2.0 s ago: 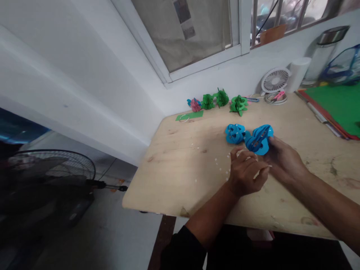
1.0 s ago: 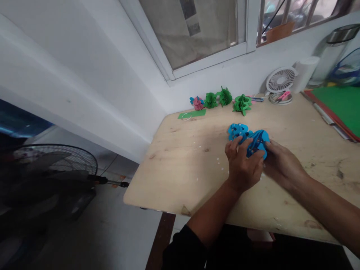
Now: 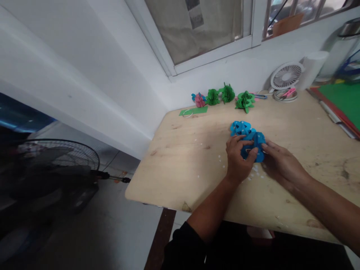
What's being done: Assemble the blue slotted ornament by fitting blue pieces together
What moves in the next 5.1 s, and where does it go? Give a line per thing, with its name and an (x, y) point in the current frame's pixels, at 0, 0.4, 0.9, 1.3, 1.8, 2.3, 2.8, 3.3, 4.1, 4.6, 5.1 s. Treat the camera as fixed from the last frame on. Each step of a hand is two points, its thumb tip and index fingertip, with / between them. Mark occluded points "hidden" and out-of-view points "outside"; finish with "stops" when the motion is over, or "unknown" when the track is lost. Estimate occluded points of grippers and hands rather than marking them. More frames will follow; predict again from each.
left hand: (258, 148)/(254, 145) (259, 149)/(254, 146) (259, 149)/(255, 146) (253, 147)/(253, 146) (251, 151)/(251, 146) (248, 151)/(252, 145) (255, 153)/(257, 147) (256, 153)/(258, 147) (255, 155)/(258, 146) (254, 155)/(258, 144) (257, 155)/(254, 157)

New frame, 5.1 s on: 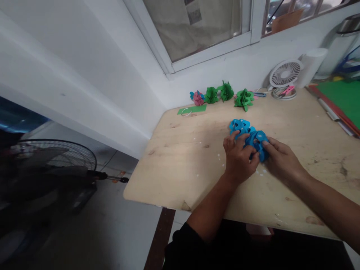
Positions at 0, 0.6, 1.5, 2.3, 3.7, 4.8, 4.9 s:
left hand: (257, 153)/(254, 155) (247, 148)/(253, 143) (263, 152)/(261, 155) (264, 152)/(262, 153) (262, 151)/(257, 153) (262, 152)/(258, 154) (263, 154)/(260, 156)

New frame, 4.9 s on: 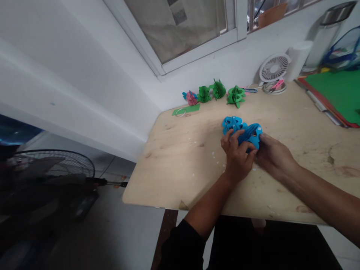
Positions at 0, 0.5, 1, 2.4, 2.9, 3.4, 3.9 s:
blue layered paper ornament: (250, 136) (249, 137) (245, 144) (244, 147) stops
left hand: (255, 149)/(252, 151) (250, 150)/(254, 149) (242, 139)/(242, 139) (241, 140)/(243, 141) (239, 140)/(241, 143) (241, 139)/(241, 140) (240, 140)/(241, 142)
right hand: (257, 135)/(254, 133) (255, 133)/(254, 134) (247, 141)/(241, 142) (246, 145)/(241, 147) stops

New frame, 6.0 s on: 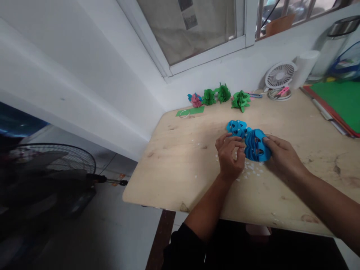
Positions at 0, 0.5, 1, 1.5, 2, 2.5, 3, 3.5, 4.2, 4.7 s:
blue layered paper ornament: (257, 146) (257, 140) (264, 136) (266, 137) (264, 138) (264, 138) (264, 139) (265, 138) (268, 135) (268, 135)
left hand: (240, 149)/(245, 150) (250, 150)/(252, 151) (254, 149)/(254, 150) (250, 146)/(255, 148) (257, 148)/(257, 148) (256, 148)/(258, 149) (256, 150)/(258, 150) (251, 148)/(254, 151) (246, 150)/(247, 157) (250, 150)/(247, 155)
right hand: (260, 138)/(257, 143) (266, 143)/(257, 132) (274, 139)/(267, 128) (275, 137)/(269, 128) (273, 137)/(267, 130) (273, 137)/(266, 130) (273, 137)/(265, 132) (273, 136)/(266, 130) (279, 133)/(270, 131) (277, 133)/(269, 130)

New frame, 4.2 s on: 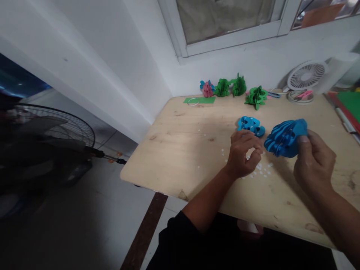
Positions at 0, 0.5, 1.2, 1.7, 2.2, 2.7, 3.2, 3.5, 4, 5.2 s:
blue layered paper ornament: (286, 138) (286, 138) (285, 138) (270, 145) (268, 149) (270, 147) (268, 147) stops
left hand: (259, 150)/(260, 157) (263, 150)/(259, 155) (259, 150)/(257, 147) (261, 142)/(261, 136) (263, 143)/(256, 141) (268, 146)/(255, 151) (262, 145)/(253, 152) (265, 144)/(254, 152) (269, 149)/(251, 151) (264, 148)/(251, 151)
right hand: (300, 138)/(288, 135) (299, 137)/(287, 133) (299, 137)/(286, 135) (278, 140)/(269, 140) (274, 139)/(270, 142) (274, 140)/(267, 144) (272, 142)/(264, 143) (271, 142)/(262, 143) (269, 143)/(262, 144) (267, 144)/(262, 142)

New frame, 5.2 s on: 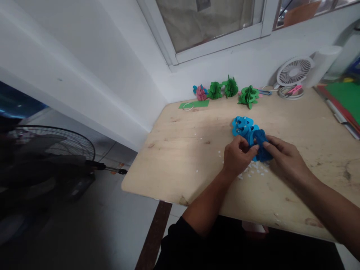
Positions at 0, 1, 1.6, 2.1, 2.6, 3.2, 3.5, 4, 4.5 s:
blue layered paper ornament: (260, 146) (260, 146) (261, 146) (260, 146) (260, 146) (258, 148) (255, 150) stops
left hand: (258, 146)/(246, 150) (259, 147)/(247, 151) (255, 146)/(247, 150) (250, 147)/(247, 141) (247, 145)/(254, 143) (249, 142)/(250, 139) (248, 141)/(251, 141) (251, 142)/(252, 143) (250, 141)/(250, 144)
right hand: (261, 142)/(256, 141) (258, 142)/(257, 142) (259, 141)/(259, 142) (258, 141)/(258, 142) (260, 140)/(260, 141) (258, 142)/(255, 144) (256, 145)/(250, 146) (251, 147)/(250, 150) (253, 148)/(250, 152)

